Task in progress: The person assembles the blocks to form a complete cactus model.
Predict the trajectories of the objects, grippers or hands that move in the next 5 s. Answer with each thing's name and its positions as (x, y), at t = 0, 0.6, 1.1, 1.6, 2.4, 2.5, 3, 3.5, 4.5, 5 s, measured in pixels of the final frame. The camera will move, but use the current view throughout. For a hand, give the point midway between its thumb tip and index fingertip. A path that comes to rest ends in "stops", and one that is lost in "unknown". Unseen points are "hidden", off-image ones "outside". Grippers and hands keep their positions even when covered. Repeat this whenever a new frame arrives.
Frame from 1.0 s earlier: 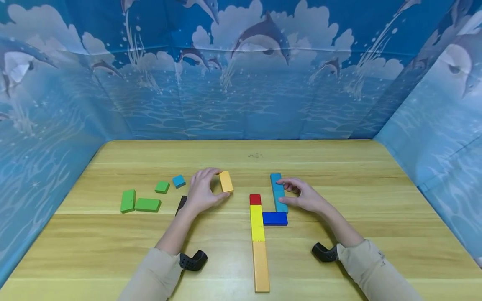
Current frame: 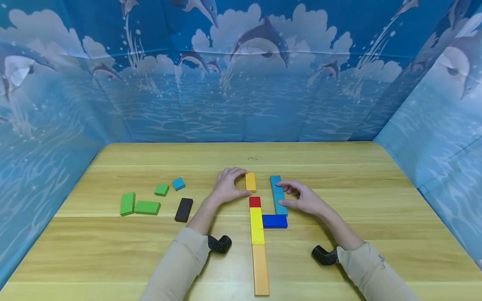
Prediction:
dark brown rectangular block: (184, 210) (184, 210) (184, 210) (184, 210) (184, 210) (184, 210) (184, 210) (182, 212) (205, 196) (228, 177)
left hand: (257, 182) (258, 179) (259, 183) (259, 184) (239, 175) (233, 178) (200, 199) (192, 210) (214, 196) (237, 177)

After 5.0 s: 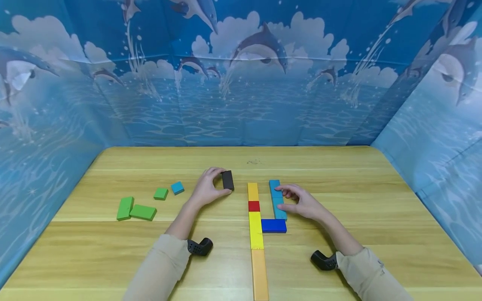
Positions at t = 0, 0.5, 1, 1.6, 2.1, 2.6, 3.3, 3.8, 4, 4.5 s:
dark brown rectangular block: (227, 181) (239, 172) (246, 173) (248, 173) stops
left hand: (236, 180) (248, 172) (254, 171) (254, 168) (257, 170) (257, 171) (255, 168) (230, 170) (217, 176) (190, 186)

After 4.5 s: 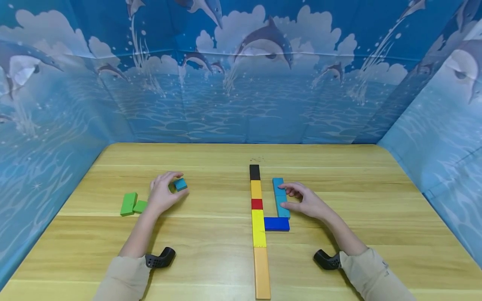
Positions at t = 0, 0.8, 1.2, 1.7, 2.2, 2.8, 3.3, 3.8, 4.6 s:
small teal square block: (180, 184) (182, 183) (202, 173) (228, 164) (239, 160) (244, 159) (246, 160) (253, 159) (254, 160)
left hand: (193, 182) (191, 183) (210, 173) (236, 163) (247, 160) (252, 159) (256, 162) (262, 162) (263, 164)

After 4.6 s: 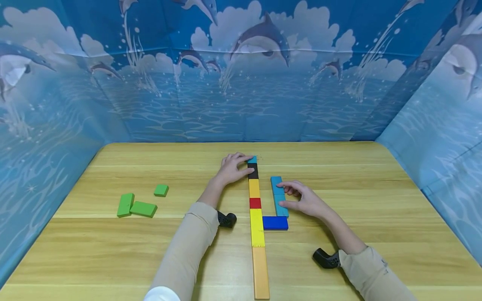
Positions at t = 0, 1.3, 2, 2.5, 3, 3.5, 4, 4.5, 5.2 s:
green rectangular block: (143, 209) (143, 209) (143, 209) (143, 209) (144, 209) (147, 205) (181, 197) (221, 194) (237, 197)
left hand: (261, 163) (231, 171) (168, 201) (152, 209) (150, 209) (153, 207) (187, 199) (227, 196) (243, 198)

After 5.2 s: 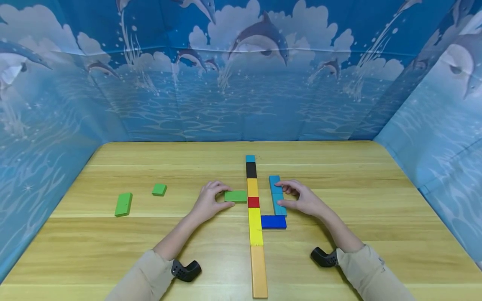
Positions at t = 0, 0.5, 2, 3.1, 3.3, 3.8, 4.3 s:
green rectangular block: (123, 205) (123, 205) (123, 205) (122, 203) (123, 203) (128, 196) (171, 174)
left hand: (241, 198) (242, 199) (151, 195) (129, 203) (129, 203) (135, 197) (179, 177)

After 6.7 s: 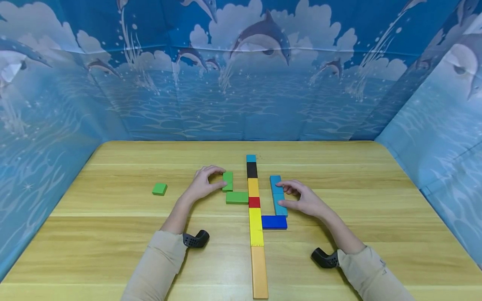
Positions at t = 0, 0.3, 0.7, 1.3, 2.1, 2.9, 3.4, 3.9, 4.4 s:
small green square block: (160, 189) (160, 189) (160, 189) (160, 189) (160, 189) (160, 189) (159, 189) (174, 178) (206, 169)

